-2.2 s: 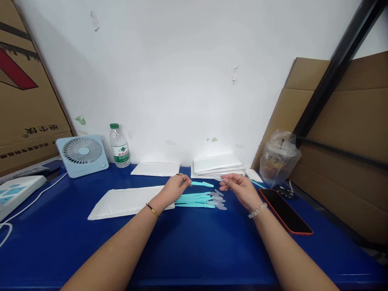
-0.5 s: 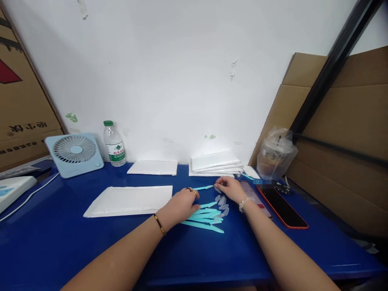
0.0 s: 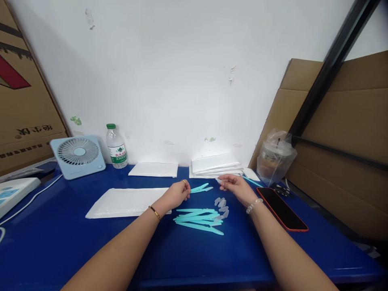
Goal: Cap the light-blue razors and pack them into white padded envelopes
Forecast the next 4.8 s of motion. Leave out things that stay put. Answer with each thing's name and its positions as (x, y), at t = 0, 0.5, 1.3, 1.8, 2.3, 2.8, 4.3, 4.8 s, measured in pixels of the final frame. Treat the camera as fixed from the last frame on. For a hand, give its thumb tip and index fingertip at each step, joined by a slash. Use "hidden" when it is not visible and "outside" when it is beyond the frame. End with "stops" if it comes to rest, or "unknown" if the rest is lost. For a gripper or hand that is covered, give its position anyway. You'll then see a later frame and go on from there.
left hand: (190, 190)/(190, 193) (192, 193)/(191, 194) (199, 209)/(197, 212) (198, 193)/(193, 196) (198, 192)/(195, 194) (203, 217)/(199, 213) (200, 200)/(197, 200) (196, 200)/(198, 191)
right hand: (221, 183)/(219, 180) (214, 185)/(213, 189) (217, 194)/(217, 194) (219, 182)/(220, 185) (210, 186)/(211, 192) (219, 203)/(221, 203) (211, 199)/(210, 195) (224, 203)/(224, 200)

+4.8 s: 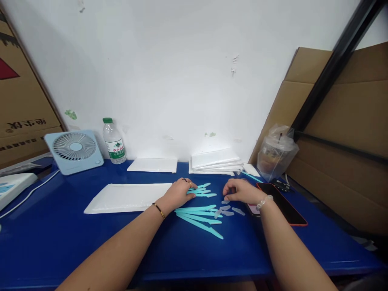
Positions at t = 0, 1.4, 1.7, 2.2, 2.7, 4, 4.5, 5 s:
left hand: (196, 196)/(197, 187) (201, 189)/(198, 195) (200, 196)/(198, 193) (197, 199)/(195, 201) (198, 198)/(196, 200) (196, 188)/(194, 191) (196, 189)/(194, 191) (202, 208)/(201, 200)
right hand: (223, 199)/(224, 196) (217, 189)/(215, 192) (215, 189)/(212, 191) (223, 205)/(224, 202) (213, 199)/(215, 198) (220, 179)/(223, 187) (216, 182)/(221, 190) (233, 213)/(233, 208)

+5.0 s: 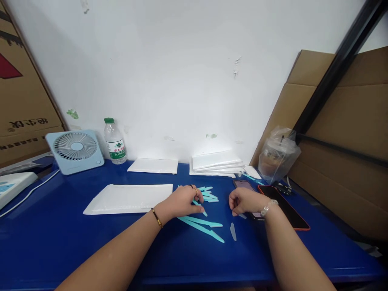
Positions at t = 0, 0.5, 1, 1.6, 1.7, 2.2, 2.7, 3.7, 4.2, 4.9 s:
light-blue razor: (202, 222) (204, 214) (206, 189) (206, 188) (207, 187) (199, 193) hidden hidden hidden hidden
light-blue razor: (202, 229) (202, 229) (202, 229) (202, 229) (202, 229) (202, 229) (202, 229) (202, 190) (203, 190) hidden
clear plastic razor cap: (241, 215) (232, 197) (224, 179) (222, 179) (218, 182) hidden hidden hidden hidden hidden
clear plastic razor cap: (233, 232) (233, 232) (233, 232) (233, 232) (233, 232) (233, 232) (225, 228) (218, 183) (209, 189) hidden
left hand: (203, 210)/(202, 202) (203, 216)/(199, 212) (203, 189)/(200, 195) (202, 188)/(199, 193) (203, 188)/(200, 193) (183, 197)/(182, 193) (199, 202)/(197, 197) (202, 196)/(197, 195) (204, 196)/(200, 195) (200, 199)/(200, 196)
right hand: (234, 216)/(234, 210) (239, 215)/(238, 210) (229, 176)/(230, 177) (225, 178)/(227, 179) (223, 180)/(225, 181) (215, 189)/(217, 190) (230, 232)/(227, 224) (221, 177)/(217, 180) (212, 185)/(208, 189) (207, 210)/(200, 189)

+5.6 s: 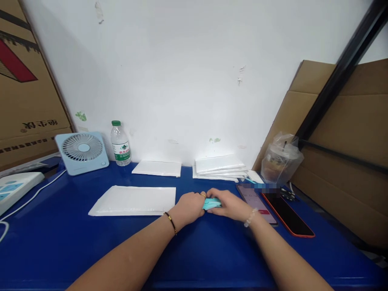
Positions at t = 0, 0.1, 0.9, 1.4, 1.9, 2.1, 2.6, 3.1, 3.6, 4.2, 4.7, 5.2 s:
white padded envelope: (135, 200) (135, 200) (135, 200) (132, 204) (162, 176) (166, 177) (180, 170) (180, 177) (187, 181) (186, 180) (187, 173) (188, 173)
bunch of light-blue razors: (210, 204) (214, 195) (193, 211) (217, 184) (211, 189) (198, 198) (213, 199) (219, 199) hidden hidden (158, 183) hidden
left hand: (203, 210)/(204, 202) (207, 205)/(206, 199) (217, 238)/(207, 225) (168, 213)/(174, 188) (155, 147)/(153, 146) (146, 150)/(148, 153) (174, 165)/(193, 164) (175, 166)/(184, 170) (181, 172)/(190, 170) stops
right hand: (212, 211)/(209, 200) (216, 199)/(211, 186) (203, 215)/(194, 205) (211, 177)/(211, 178) (195, 202)/(194, 188) (189, 207)/(192, 198) (202, 183)/(209, 194) (205, 193)/(199, 188) (225, 194)/(201, 190) (209, 170)/(193, 170) (180, 182)/(180, 155) (178, 187)/(177, 159)

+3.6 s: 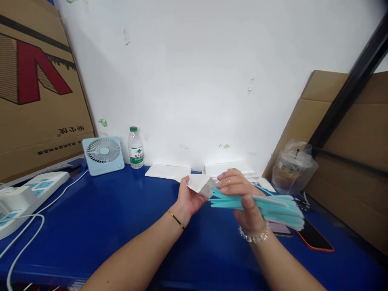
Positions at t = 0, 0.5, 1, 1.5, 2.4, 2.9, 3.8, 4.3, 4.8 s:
white padded envelope: (200, 184) (200, 184) (202, 177) (202, 177) (209, 171) (217, 191) (228, 166) stops
white padded envelope: (168, 172) (168, 172) (168, 172) (168, 172) (168, 172) (168, 172) (168, 172) (165, 169) (185, 175)
bunch of light-blue razors: (258, 206) (237, 183) (211, 180) hidden hidden hidden hidden hidden hidden
left hand: (194, 176)/(202, 174) (197, 178)/(203, 176) (198, 177)/(202, 176) (196, 176)/(202, 175) (183, 171)/(184, 169) (212, 182)/(214, 177) (184, 176)/(188, 178) (174, 175)/(174, 176) (180, 164)/(191, 163)
right hand: (242, 197)/(219, 193) (225, 175)/(209, 174) (195, 185)/(196, 160) (194, 190)/(193, 164) (223, 154)/(223, 156) (230, 155)/(226, 156) (245, 160)/(247, 160) (186, 176)/(185, 173) (211, 190)/(205, 183)

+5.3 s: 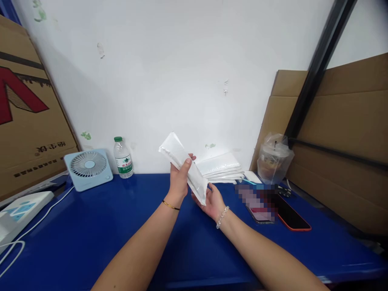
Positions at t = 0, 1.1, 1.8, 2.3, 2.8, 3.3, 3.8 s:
white padded envelope: (184, 167) (148, 170) (155, 192) (157, 195) stops
bunch of light-blue razors: hidden (198, 195) (199, 208) (207, 210) stops
light-blue razor: hidden hidden hidden (199, 195) (207, 192) stops
left hand: (189, 160)/(187, 156) (146, 159)/(147, 159) (176, 199)/(176, 183) (192, 189)/(194, 184) (201, 193)/(197, 200) (204, 201)/(203, 198) (201, 199)/(200, 198)
right hand: (207, 183)/(199, 183) (204, 186)/(207, 192) (203, 197)/(208, 203) (207, 190)/(210, 197) (216, 184)/(217, 185) (214, 198)/(215, 197) (220, 195)/(222, 193)

